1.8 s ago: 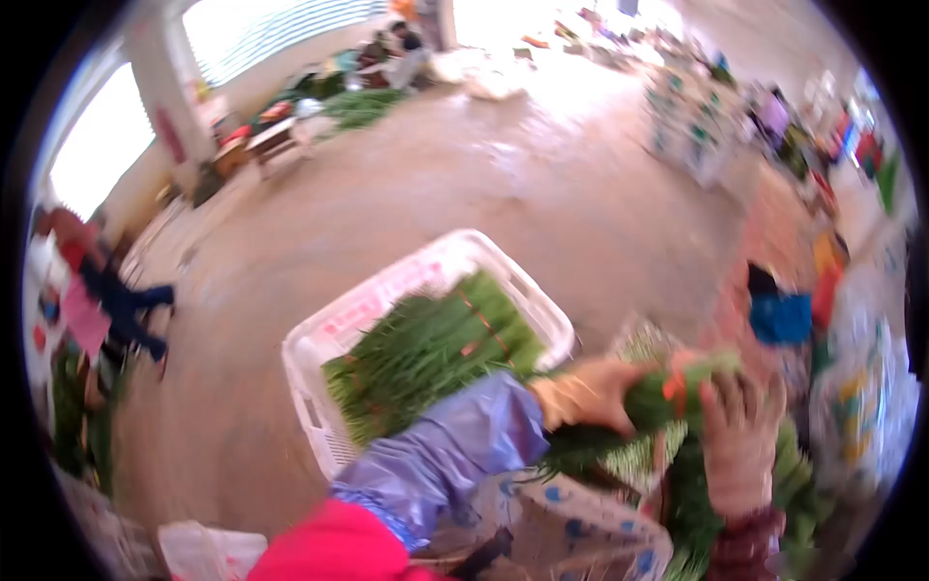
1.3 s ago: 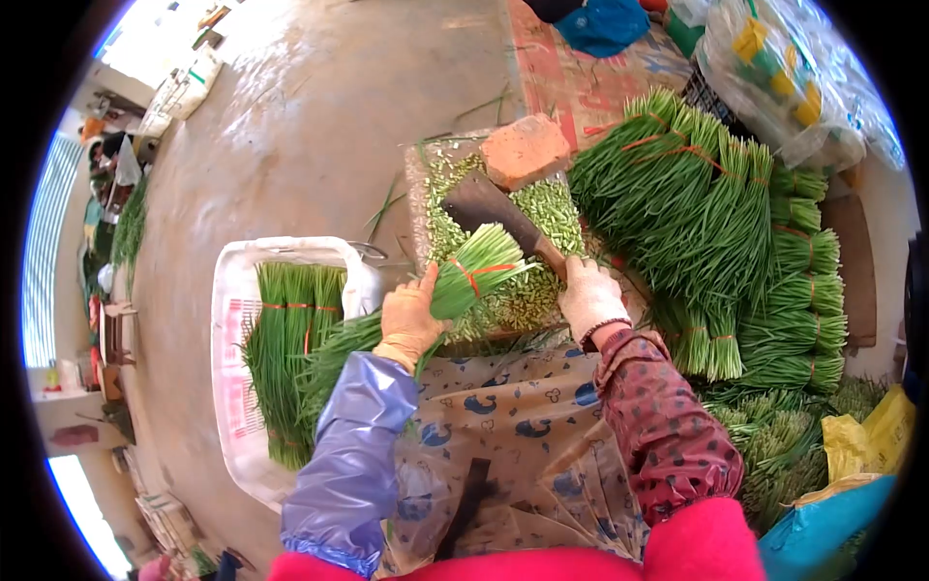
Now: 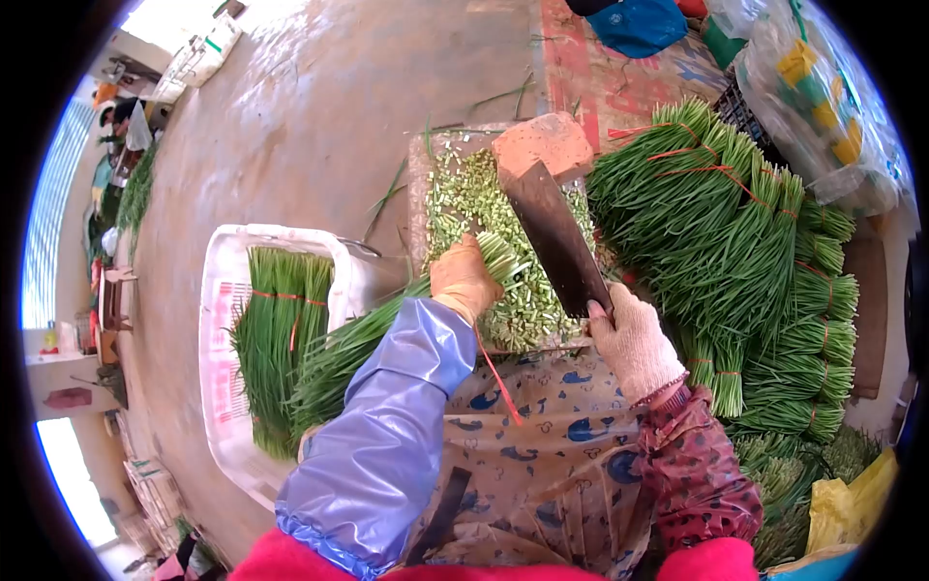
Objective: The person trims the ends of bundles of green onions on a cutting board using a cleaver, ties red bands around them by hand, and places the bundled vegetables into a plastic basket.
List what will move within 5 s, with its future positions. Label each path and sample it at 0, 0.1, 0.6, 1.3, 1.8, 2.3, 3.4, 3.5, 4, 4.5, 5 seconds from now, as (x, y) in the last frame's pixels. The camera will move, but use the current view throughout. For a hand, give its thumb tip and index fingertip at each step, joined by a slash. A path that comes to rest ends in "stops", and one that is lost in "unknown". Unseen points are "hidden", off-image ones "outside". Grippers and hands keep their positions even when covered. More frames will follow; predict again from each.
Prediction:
bundle of green onions with red band: (399, 320) (392, 320) (387, 321) (389, 322) (398, 313) (401, 348) (363, 561) (369, 555) (396, 522) (396, 530) (416, 519)
cleaver with wooden handle: (563, 250) (561, 264) (551, 273) (553, 272) (493, 217) (542, 277) (515, 277) stops
left hand: (497, 291)/(463, 240) (495, 289)/(465, 247) (493, 285)/(468, 245) (493, 282)/(471, 247) (476, 329)/(451, 235) (434, 406)/(366, 299) outside/(302, 556) (333, 580)/(304, 510) (359, 515)/(328, 467) (372, 535)/(349, 496) (388, 514)/(356, 474)
right hand: (592, 304)/(604, 302) (594, 315)/(604, 311) (585, 318)/(597, 312) (584, 310)/(599, 305) (518, 261)/(528, 261) (529, 370)/(543, 331) (412, 572)/(395, 567) (410, 580)/(394, 575) (481, 560)/(461, 541) (469, 580)/(468, 572) (371, 560)/(375, 554)

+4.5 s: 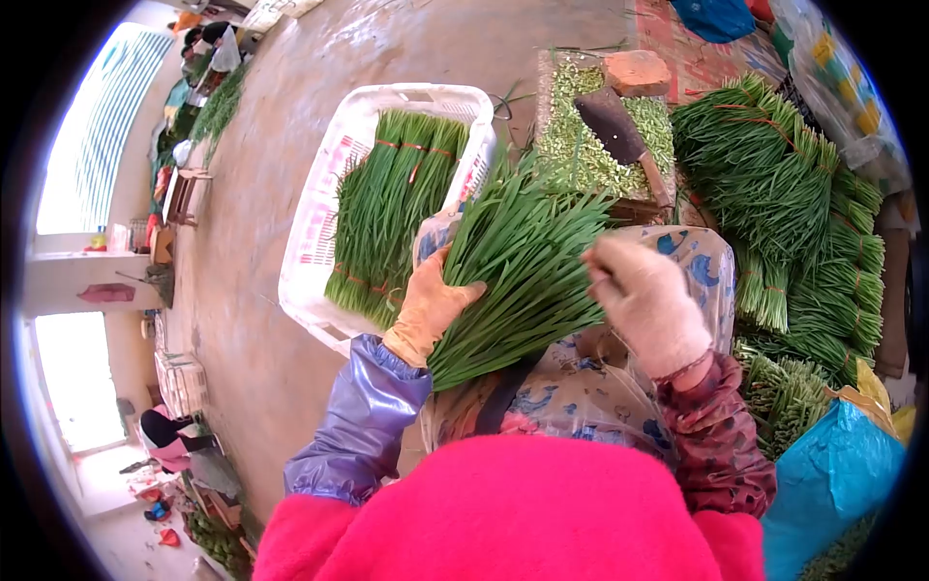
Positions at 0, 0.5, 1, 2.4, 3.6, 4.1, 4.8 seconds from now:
bundle of green onions with red band: (505, 288) (530, 271) (490, 304) (513, 287) (511, 291) (507, 293) (514, 289)
left hand: (482, 284)/(469, 247) (491, 290)/(471, 248) (442, 264)/(403, 206) (451, 404)/(393, 333) (453, 406)/(395, 337) (449, 406)/(395, 336) (488, 286)/(489, 261)
right hand: (595, 283)/(598, 262) (482, 292)/(491, 281) (557, 339)/(556, 306) (633, 191)/(632, 180) (618, 217)/(619, 216) (623, 229)/(619, 245) (584, 242)/(579, 225)

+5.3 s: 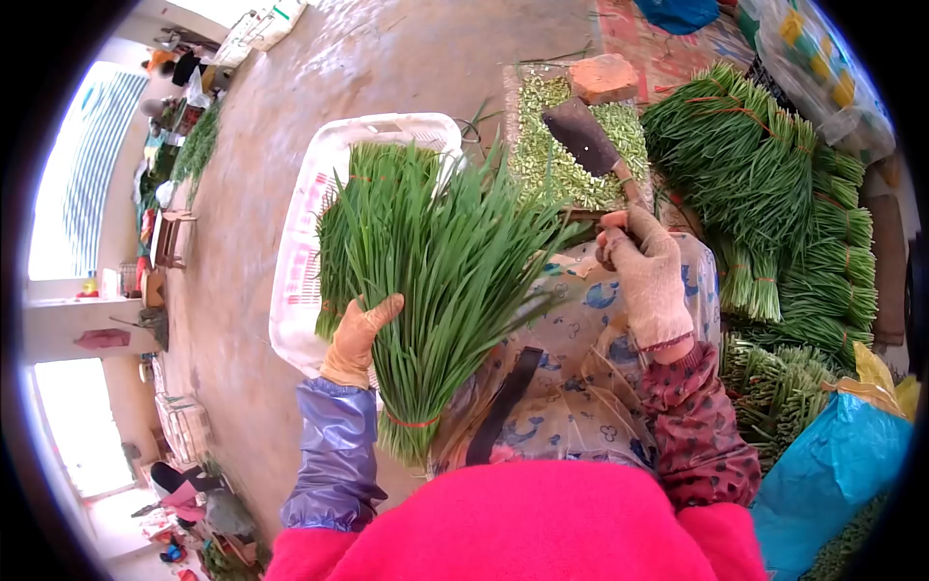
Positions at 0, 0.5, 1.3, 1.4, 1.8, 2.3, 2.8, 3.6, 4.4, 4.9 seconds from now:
bundle of green onions with red band: (443, 290) (446, 296) (460, 297) (456, 295) (454, 298) (450, 297) (463, 286) (491, 305) (483, 301) (480, 302)
left hand: (398, 295)/(402, 282) (415, 305)/(418, 286) (418, 285)/(420, 276) (410, 280)/(416, 272) (410, 276)/(419, 269) (420, 279)/(423, 269) (428, 270)/(428, 256) (444, 314)/(398, 227) (462, 301)/(465, 278) (462, 308)/(460, 278)
right hand: (615, 230)/(610, 220) (520, 242)/(523, 237) (527, 225)/(526, 226) (566, 222)/(564, 227) (511, 280)/(514, 274) (474, 272)/(479, 257) (546, 229)/(544, 229) (526, 287)/(508, 258) (600, 260)/(592, 247) (567, 263)/(564, 261)

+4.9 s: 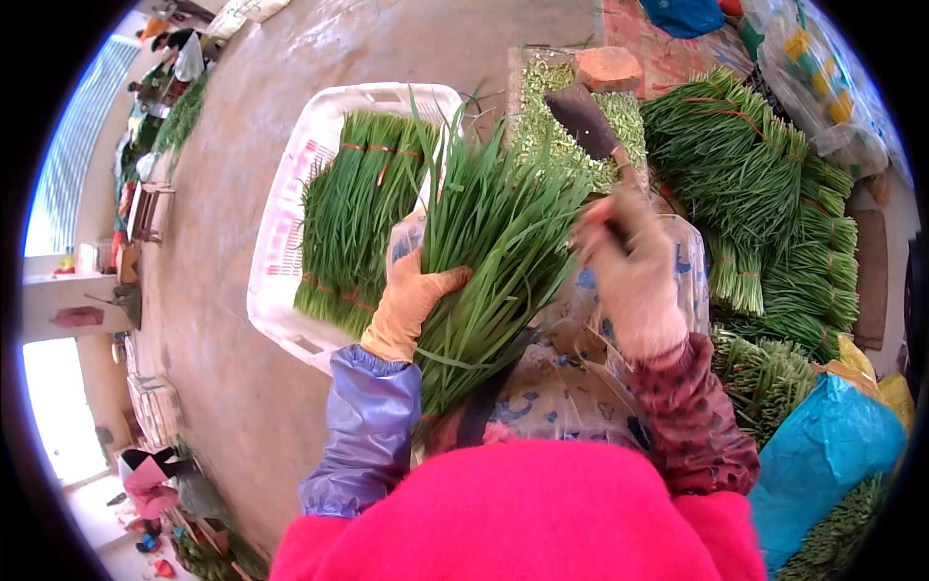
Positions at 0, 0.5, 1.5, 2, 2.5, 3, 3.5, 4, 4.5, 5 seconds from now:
bundle of green onions with red band: (486, 264) (442, 264) (467, 276) (464, 268) (458, 265) (458, 262) (468, 280) (425, 315) (446, 246) (434, 241)
left hand: (468, 269)/(466, 238) (413, 243)/(406, 223) (459, 252)/(454, 226) (448, 249)/(442, 224) (425, 239)/(418, 225) (441, 238)/(435, 222) (423, 385)/(392, 297) (423, 389)/(404, 313) (424, 353)/(402, 275) (424, 360)/(389, 277)
right hand: (588, 223)/(586, 221) (512, 330)/(497, 295) (472, 234)/(480, 224) (501, 233)/(496, 223) (498, 297)/(502, 272) (460, 296)/(466, 282) (432, 324)/(429, 308) (413, 303)/(401, 281) (427, 343)/(438, 327) (412, 337)/(430, 319)

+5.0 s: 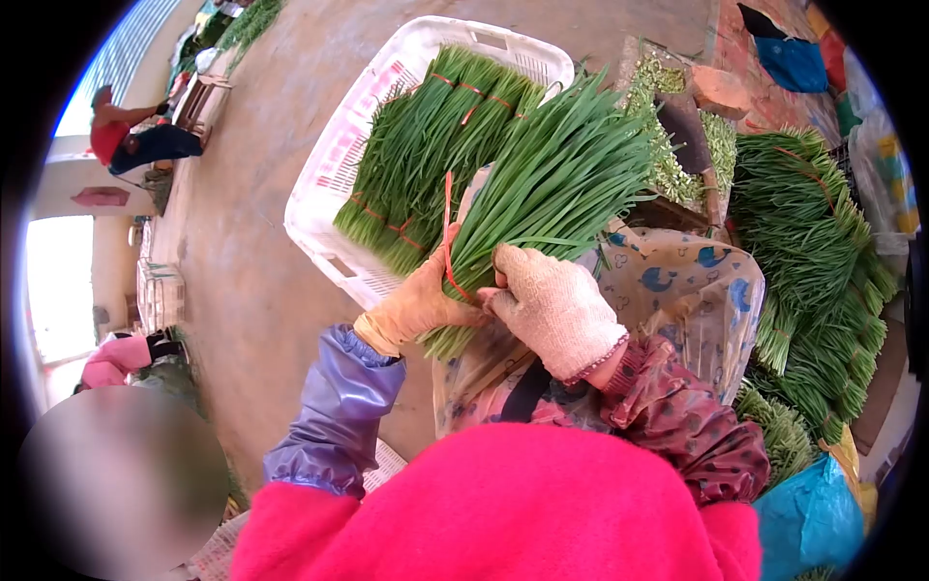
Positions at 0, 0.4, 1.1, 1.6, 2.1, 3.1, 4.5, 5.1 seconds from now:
bundle of green onions with red band: (537, 200) (538, 195) (548, 204) (563, 236) (596, 245) (522, 171) (515, 184) (514, 177)
left hand: (489, 321)/(470, 222) (494, 330)/(464, 221) (482, 327)/(493, 246) (452, 364)/(457, 258) (580, 256)/(590, 195) (465, 159)/(462, 132) (480, 163)/(484, 144) (487, 161)/(483, 145)
right hand: (489, 294)/(512, 280) (500, 255)/(511, 258) (470, 381)/(469, 366) (580, 281)/(571, 258) (583, 308)/(578, 285) (577, 281)/(569, 238) (555, 194)/(568, 169) (580, 219)/(583, 195)

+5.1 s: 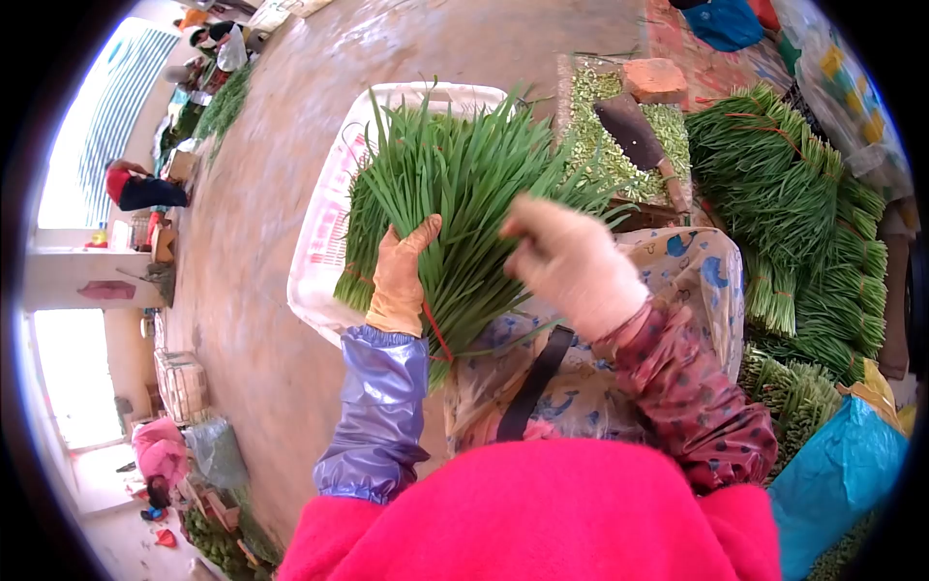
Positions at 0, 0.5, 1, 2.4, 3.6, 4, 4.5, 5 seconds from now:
bundle of green onions with red band: (464, 225) (487, 237) (551, 286) (557, 315) (537, 287) (531, 291) (547, 294) (538, 295)
left hand: (437, 217)/(433, 203) (456, 231)/(448, 207) (543, 379)/(583, 306) (575, 302)/(554, 199) (508, 249)/(495, 219) (487, 263)/(478, 238) (505, 269)/(493, 244) (518, 271)/(508, 244)
right hand: (516, 249)/(514, 227) (551, 318)/(547, 245) (562, 313)/(559, 272) (577, 261)/(586, 258) (581, 325)/(588, 275) (609, 322)/(610, 286) (589, 314)/(595, 301) (562, 325)/(577, 304)

